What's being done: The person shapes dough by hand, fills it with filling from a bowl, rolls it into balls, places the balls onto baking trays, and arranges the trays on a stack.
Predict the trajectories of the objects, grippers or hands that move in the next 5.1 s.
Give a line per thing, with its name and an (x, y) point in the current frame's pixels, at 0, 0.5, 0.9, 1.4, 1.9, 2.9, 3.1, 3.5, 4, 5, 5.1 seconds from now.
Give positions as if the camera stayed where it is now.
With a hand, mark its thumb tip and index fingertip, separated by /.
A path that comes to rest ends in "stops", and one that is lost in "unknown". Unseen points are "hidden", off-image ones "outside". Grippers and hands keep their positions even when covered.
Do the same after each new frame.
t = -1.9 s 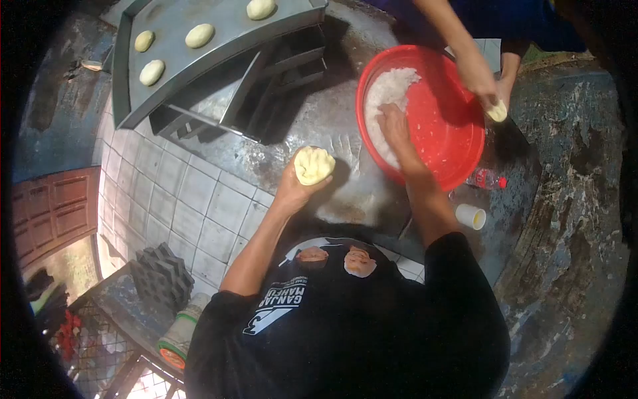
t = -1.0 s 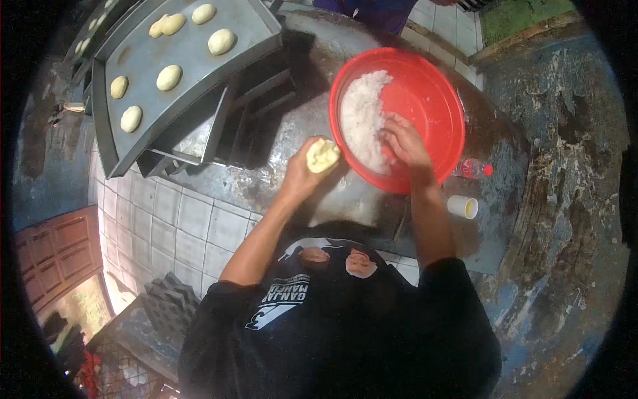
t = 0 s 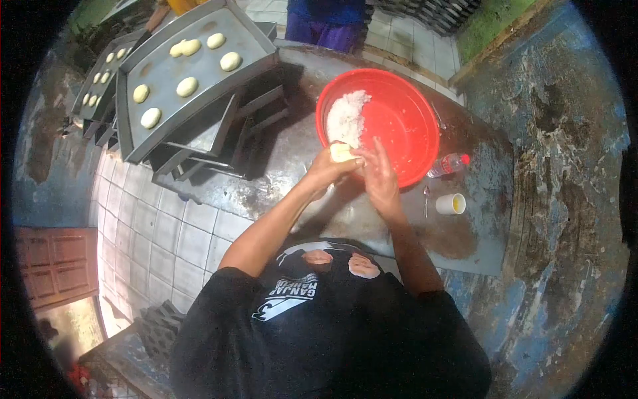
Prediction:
pale yellow dough ball: (342, 153) (317, 214) (252, 195) (128, 74) (133, 73) (141, 72) stops
pale yellow dough ball: (141, 93) (141, 93) (141, 93) (141, 93) (141, 93) (252, 185) (291, 209) (297, 210) (310, 148) (358, 184) (355, 195)
left hand: (359, 159)/(354, 154) (340, 222)/(341, 203) (251, 198)/(264, 173) (104, 183)/(102, 172) (106, 217)/(109, 214) (222, 169)/(235, 185) (271, 197)/(280, 199) (303, 215)/(306, 204) (316, 150)/(315, 134) (364, 204)/(366, 184) (371, 216)/(366, 200)
right hand: (366, 163)/(364, 144) (333, 219)/(326, 209) (260, 196)/(246, 185) (117, 81)/(126, 74) (133, 81)/(133, 73) (232, 198)/(237, 183) (284, 223)/(287, 207) (315, 192)/(315, 185) (369, 157)/(369, 158) (367, 217)/(363, 198) (377, 215)/(380, 195)

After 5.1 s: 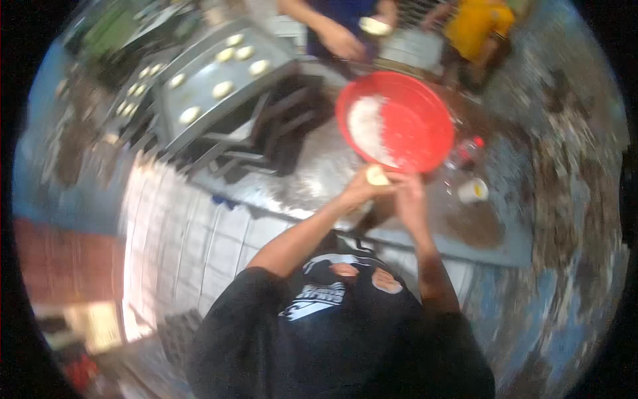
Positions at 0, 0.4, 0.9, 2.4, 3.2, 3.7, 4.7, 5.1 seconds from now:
pale yellow dough ball: (377, 176) (365, 191) (307, 171) (180, 94) stops
pale yellow dough ball: (225, 55) (225, 55) (225, 55) (202, 61) (330, 194) (343, 176) (369, 121) (384, 144)
left hand: (392, 188)/(386, 175) (372, 200)/(364, 172) (273, 166)/(293, 148) (148, 146)/(152, 139) (324, 174)/(332, 179) (347, 182)/(348, 173) (377, 123)/(371, 114) (391, 155)/(383, 138)
right hand: (397, 185)/(397, 166) (374, 191)/(372, 178) (292, 182)/(295, 165) (200, 61)/(206, 46) (328, 202)/(332, 191) (372, 144)/(372, 138) (388, 116)/(392, 100) (387, 158)/(392, 131)

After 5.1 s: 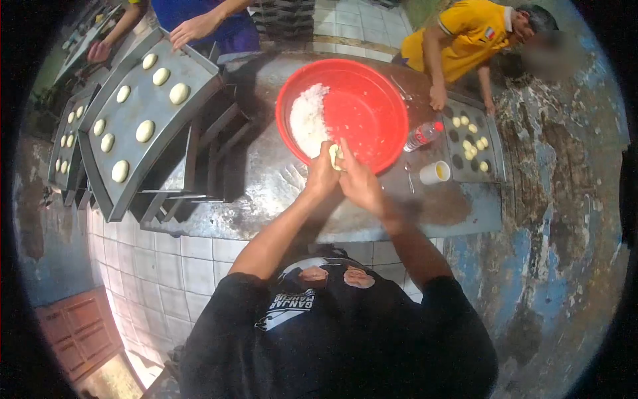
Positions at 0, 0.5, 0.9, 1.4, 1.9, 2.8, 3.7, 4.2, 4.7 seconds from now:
pale yellow dough ball: (336, 157) (340, 183) (350, 203) (363, 212) (334, 224) (110, 145) (135, 112) stops
left hand: (346, 165)/(334, 147) (355, 189)/(344, 175) (370, 207)/(370, 207) (381, 227)/(379, 207) (358, 235)/(349, 205) (81, 182)/(94, 157) (103, 210)/(115, 205) (114, 212)/(120, 207) (110, 213)/(116, 205)
right hand: (342, 174)/(343, 141) (358, 198)/(350, 176) (369, 214)/(376, 189) (381, 216)/(386, 190) (352, 230)/(346, 203) (97, 150)/(105, 151) (109, 111)/(112, 92) (294, 144)/(294, 131) (336, 125)/(341, 112)

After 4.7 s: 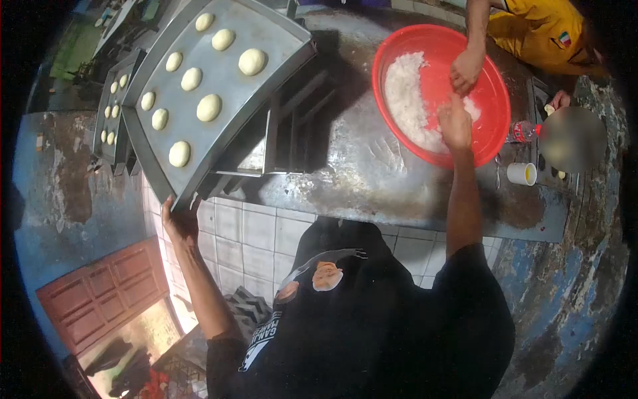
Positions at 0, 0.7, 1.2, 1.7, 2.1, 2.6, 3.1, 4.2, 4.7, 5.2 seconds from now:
pale yellow dough ball: hidden hidden hidden hidden (223, 115) (223, 115) (223, 115) (232, 140) (380, 242) (382, 207)
gray metal baking tray: (194, 85) (168, 98) (161, 114) (125, 140) (87, 145) (94, 132) (103, 113) stops
left hand: (168, 198)/(174, 185) (167, 199)/(175, 190) (169, 198)/(171, 194) (138, 221)/(134, 208) (94, 199)/(97, 192) (88, 176)/(94, 170) (201, 223)/(205, 224) (200, 157)/(202, 141) (367, 223)/(376, 235) (388, 211)/(395, 196)
right hand: (442, 108)/(448, 93) (390, 52)/(399, 27) (181, 66)/(167, 50) (324, 110)/(330, 80) (133, 156)/(122, 139) (135, 174)/(132, 161) (187, 235)/(184, 223) (224, 143)/(233, 129) (373, 247)/(381, 235) (405, 185)/(402, 180)

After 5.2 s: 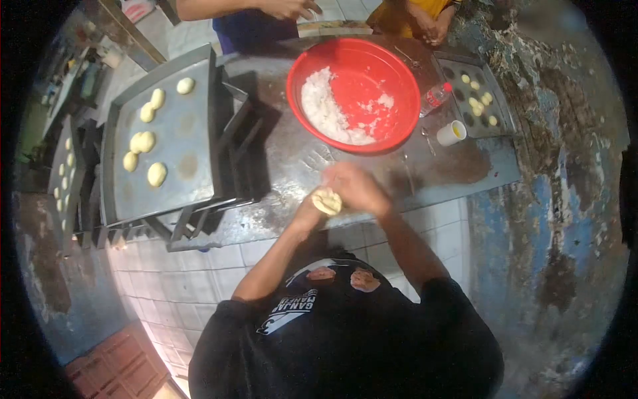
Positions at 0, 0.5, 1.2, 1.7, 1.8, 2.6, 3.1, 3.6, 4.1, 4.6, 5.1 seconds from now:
pale yellow dough ball: (327, 201) (302, 152) (345, 133) (372, 165) (378, 177) (332, 223) (225, 216) (199, 188) (182, 166) stops
pale yellow dough ball: (157, 174) (157, 174) (157, 174) (157, 174) (157, 174) (157, 174) (157, 174) (157, 174) (157, 174) (152, 186) (334, 228)
left hand: (333, 202)/(335, 187) (313, 156)/(308, 136) (359, 139)/(342, 124) (394, 181)/(377, 159) (401, 193)/(384, 168) (358, 234)/(344, 209) (189, 238)/(205, 202) (137, 245)/(132, 230) (141, 259)/(140, 247) (152, 266)/(152, 252) (308, 219)/(327, 220)
right hand: (338, 171)/(334, 169) (366, 125)/(367, 118) (361, 125)/(355, 120) (396, 165)/(394, 145) (397, 179)/(397, 157) (349, 230)/(342, 209) (209, 248)/(208, 226) (172, 177)/(167, 159) (141, 150)/(153, 138) (146, 192)/(151, 182) (334, 241)/(333, 221)

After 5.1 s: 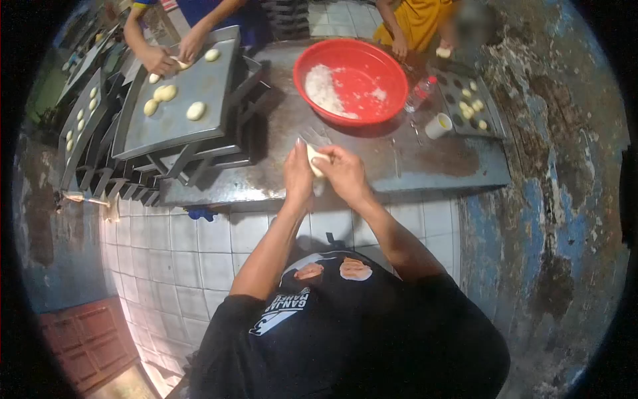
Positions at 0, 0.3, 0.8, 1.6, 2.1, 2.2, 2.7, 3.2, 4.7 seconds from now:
pale yellow dough ball: (316, 161) (335, 139) (297, 113) (312, 90) (293, 96) (296, 94) (344, 98) (345, 159) (155, 123)
left hand: (294, 141)/(310, 150) (312, 138)/(316, 139) (312, 113)/(299, 99) (320, 86)/(312, 79) (300, 91)/(292, 85) (304, 91)/(297, 84) (349, 99)/(341, 90) (364, 171)/(354, 150) (138, 200)/(139, 186)
right hand: (313, 164)/(315, 148) (336, 136)/(335, 131) (338, 98)/(338, 96) (346, 75)/(348, 82) (345, 103)/(350, 104) (353, 87)/(352, 93) (345, 99)/(341, 83) (368, 172)/(363, 148) (146, 136)/(149, 125)

